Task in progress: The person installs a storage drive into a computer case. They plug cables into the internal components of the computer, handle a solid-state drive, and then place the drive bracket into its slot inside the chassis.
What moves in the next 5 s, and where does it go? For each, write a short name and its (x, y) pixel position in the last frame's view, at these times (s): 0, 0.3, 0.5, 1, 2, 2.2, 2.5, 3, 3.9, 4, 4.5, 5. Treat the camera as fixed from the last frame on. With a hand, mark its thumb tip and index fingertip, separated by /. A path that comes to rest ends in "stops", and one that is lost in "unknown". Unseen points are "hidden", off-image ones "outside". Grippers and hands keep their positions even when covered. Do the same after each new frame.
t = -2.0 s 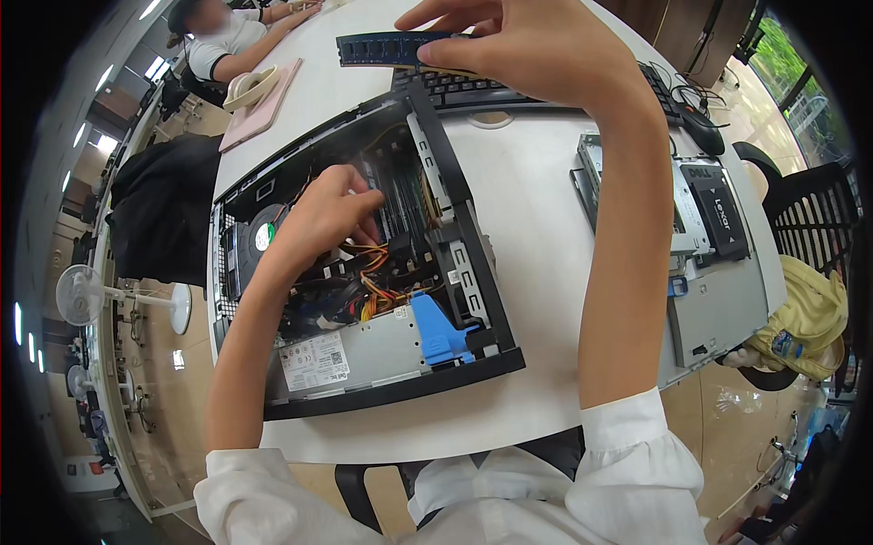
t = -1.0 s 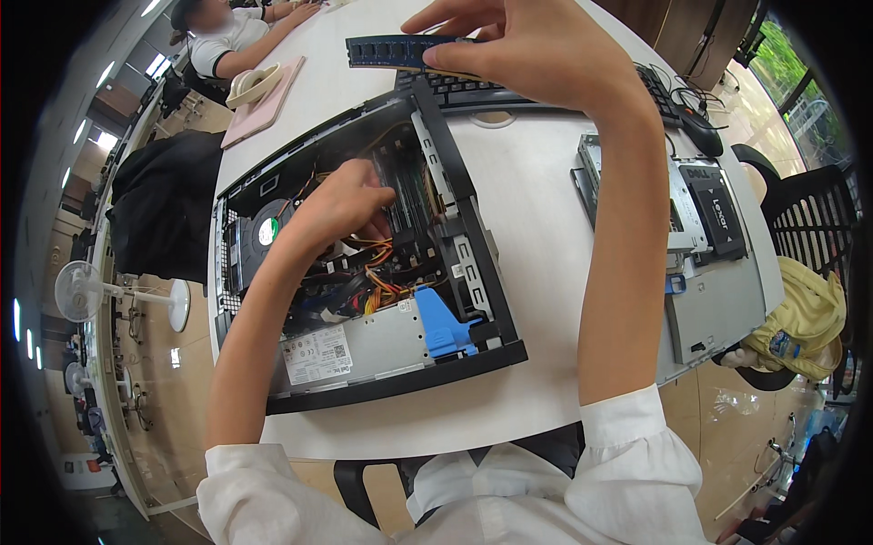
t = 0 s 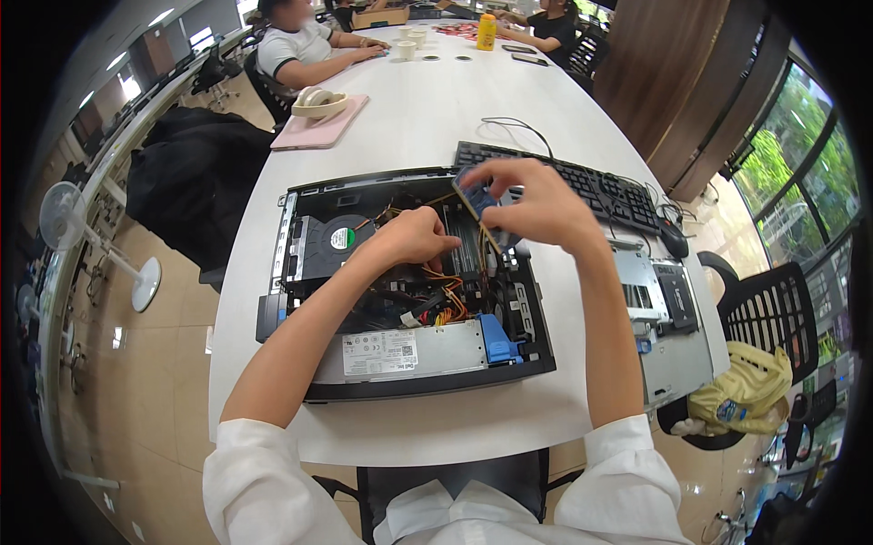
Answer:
blue RAM stick: (482, 211) (474, 206) (474, 227) (465, 248) (466, 258) (467, 256) (465, 258) (468, 258) (456, 259) stops
orange and yellow power cable bundle: (445, 286) (449, 291) (440, 292) (423, 288) (421, 288) (423, 287) (425, 291) (427, 293) (418, 297) (417, 298) (422, 296) (432, 296)
left hand: (458, 246)/(437, 256) (446, 270)/(423, 272) (423, 277)/(413, 278) (389, 260)/(379, 251) (390, 258)/(382, 253) (394, 255)/(385, 251) (390, 256)/(381, 251) (386, 265)/(383, 256) (383, 263)/(382, 260) (383, 264)/(381, 263) (379, 279)/(383, 262) (389, 273)/(389, 266)
right hand: (496, 220)/(473, 180) (483, 227)/(478, 223) (481, 233)/(476, 229) (466, 236)/(471, 237) (472, 229)/(468, 237) (471, 232)/(469, 238) (466, 234)/(467, 235) (466, 243)/(469, 238) (461, 234)/(455, 230) (461, 233)/(453, 229) (458, 229)/(453, 225) (465, 243)/(458, 209)

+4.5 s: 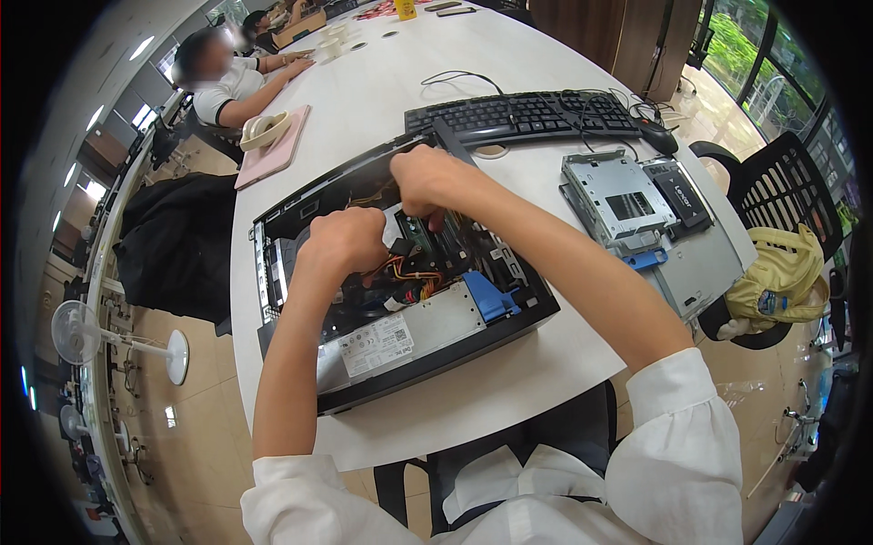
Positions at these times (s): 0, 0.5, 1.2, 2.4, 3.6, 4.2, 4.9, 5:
orange and yellow power cable bundle: (412, 275) (420, 271) (437, 259) (433, 260) (417, 275) stops
left hand: (364, 274)/(364, 256) (370, 264)/(370, 258) (433, 215)/(400, 240) (435, 222)/(420, 244) (420, 234)/(426, 234) (412, 231)/(420, 231) stops
right hand: (423, 197)/(419, 195) (437, 208)/(422, 177) (461, 235)/(448, 216) (463, 226)/(448, 210) (417, 210)/(416, 202) (410, 210)/(408, 197) (405, 210)/(411, 199) (414, 207)/(413, 201)

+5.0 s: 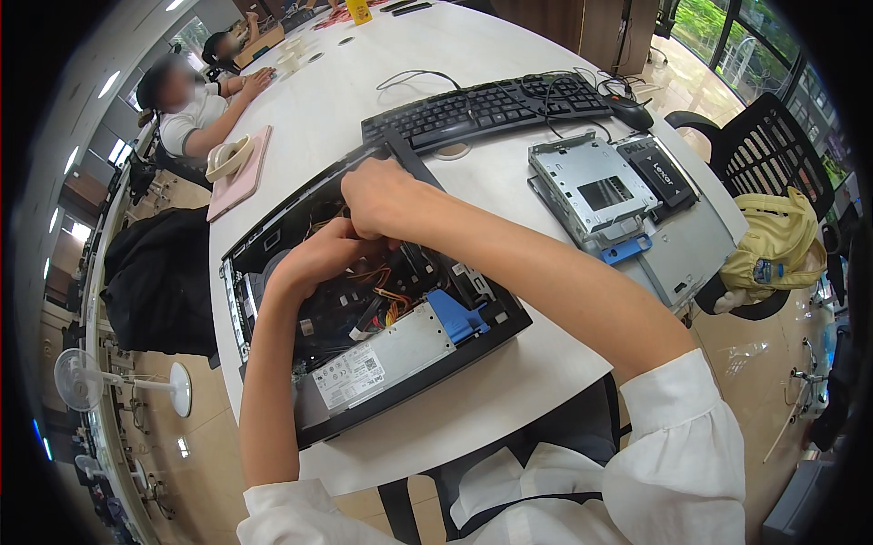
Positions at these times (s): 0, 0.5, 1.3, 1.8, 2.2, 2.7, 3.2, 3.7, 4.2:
orange and yellow power cable bundle: (389, 296) (385, 292) (415, 274) (407, 278) (408, 274) (410, 275) (401, 274) (407, 270) (409, 269)
left hand: (378, 251)/(392, 248) (380, 247)/(383, 251) (403, 244)/(383, 261) (407, 246)/(382, 266) (400, 243)/(388, 257) (399, 241)/(392, 251) (412, 243)/(391, 250) (405, 246)/(398, 234) (393, 245)/(388, 231)
right hand: (376, 222)/(375, 215) (374, 232)/(383, 224) (401, 217)/(410, 218) (400, 220)/(410, 215) (389, 217)/(401, 218) (401, 231)/(396, 220) (371, 194)/(372, 189) (385, 211)/(383, 198) (381, 210)/(376, 193)

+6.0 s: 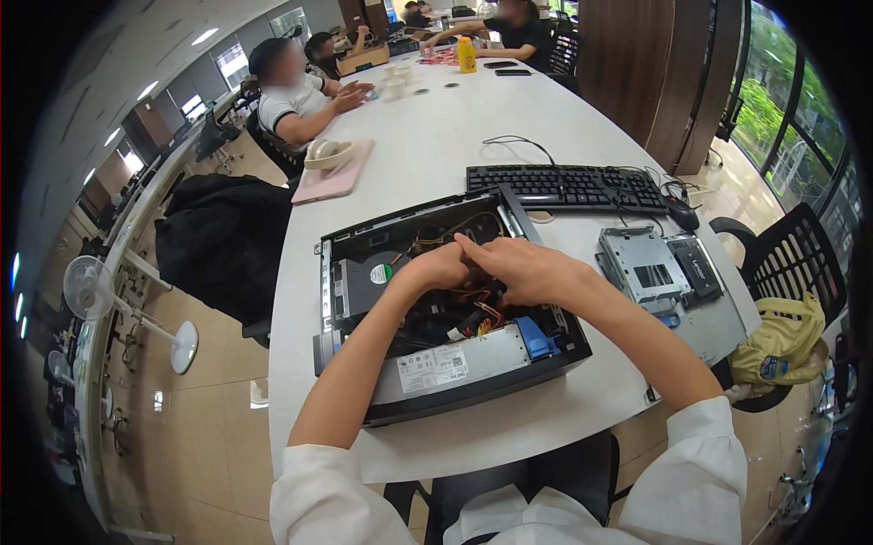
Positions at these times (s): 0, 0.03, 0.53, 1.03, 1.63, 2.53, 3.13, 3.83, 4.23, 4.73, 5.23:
orange and yellow power cable bundle: (483, 308) (482, 307) (479, 306) (475, 307) (474, 309) (472, 309) (471, 308) (470, 305) (469, 305) (459, 300) (461, 302)
left hand: (460, 275)/(469, 269) (460, 275)/(469, 269) (467, 280)/(466, 280) (461, 275)/(461, 274) (460, 276)/(462, 273) (459, 279)/(459, 280) (463, 278)/(465, 277) (466, 279)/(466, 280) (470, 278)/(471, 272) (481, 274)/(456, 275) (471, 254)/(452, 263)
right hand: (504, 300)/(461, 234) (504, 300)/(461, 234) (507, 290)/(468, 240) (499, 297)/(468, 240) (492, 299)/(466, 239) (493, 313)/(469, 243) (500, 297)/(467, 247) (499, 300)/(466, 240) (495, 297)/(461, 231) (537, 290)/(517, 248) (549, 299)/(535, 274)

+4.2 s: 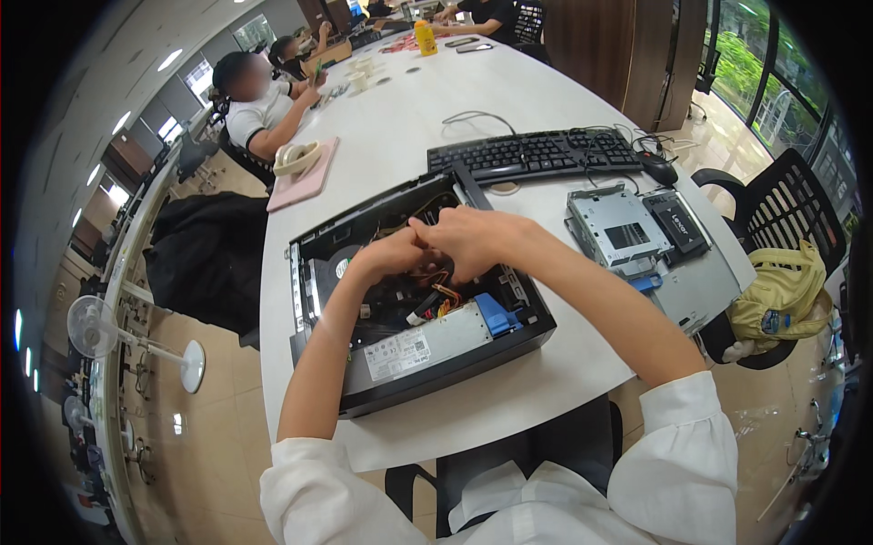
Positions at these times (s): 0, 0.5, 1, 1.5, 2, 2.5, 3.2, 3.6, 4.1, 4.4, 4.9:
orange and yellow power cable bundle: (441, 289) (430, 286) (433, 287) (433, 288) (433, 288) (426, 294) (427, 299) (426, 302) (430, 300) (438, 290) (437, 288)
left hand: (436, 262)/(439, 256) (447, 257)/(424, 261) (436, 238)/(420, 250) (432, 238)/(420, 243) (435, 243)/(423, 246) (429, 245)/(416, 253) (427, 241)/(409, 252) (430, 249)/(418, 257) (436, 243)/(426, 266) (439, 243)/(429, 269) (443, 246)/(428, 259)
right hand: (460, 278)/(419, 217) (495, 267)/(469, 227) (508, 275)/(491, 251) (501, 271)/(486, 251) (498, 274)/(483, 254) (478, 277)/(463, 283) (478, 280)/(465, 285) (479, 285)/(475, 289) (475, 285)/(481, 288) (473, 288)/(485, 289) (466, 286)/(481, 288)

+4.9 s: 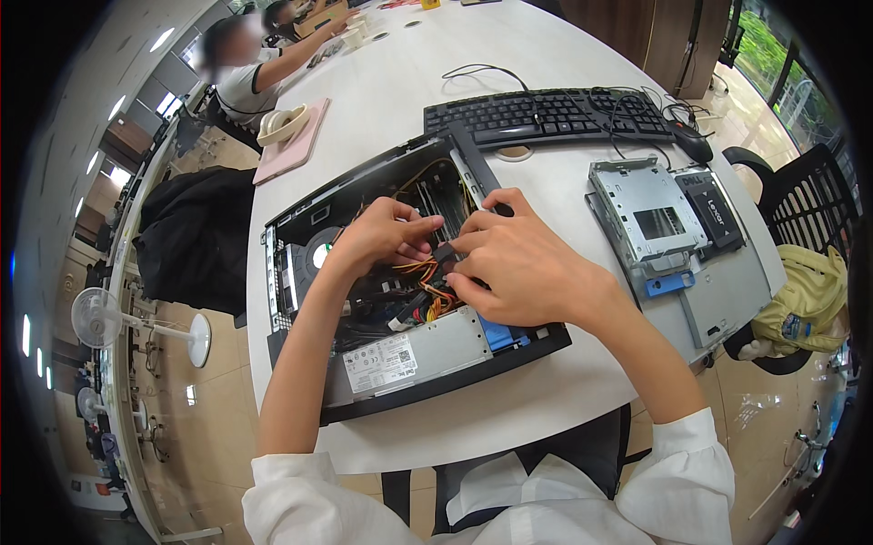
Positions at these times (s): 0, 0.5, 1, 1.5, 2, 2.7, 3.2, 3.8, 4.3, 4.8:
left hand: (442, 222)/(424, 237) (444, 236)/(418, 199) (439, 230)/(422, 190) (427, 239)/(435, 195) (428, 242)/(438, 195) (422, 249)/(439, 190) (426, 206)/(423, 175) (427, 191)/(421, 181) (426, 191)/(424, 184) (434, 183)/(432, 180)
right hand: (465, 279)/(485, 279) (464, 283)/(474, 279) (459, 274)/(486, 274) (473, 266)/(456, 243) (467, 263)/(445, 233) (466, 266)/(451, 242) (461, 264)/(434, 241) (462, 267)/(461, 258) (468, 264)/(466, 263) (472, 262)/(471, 259)

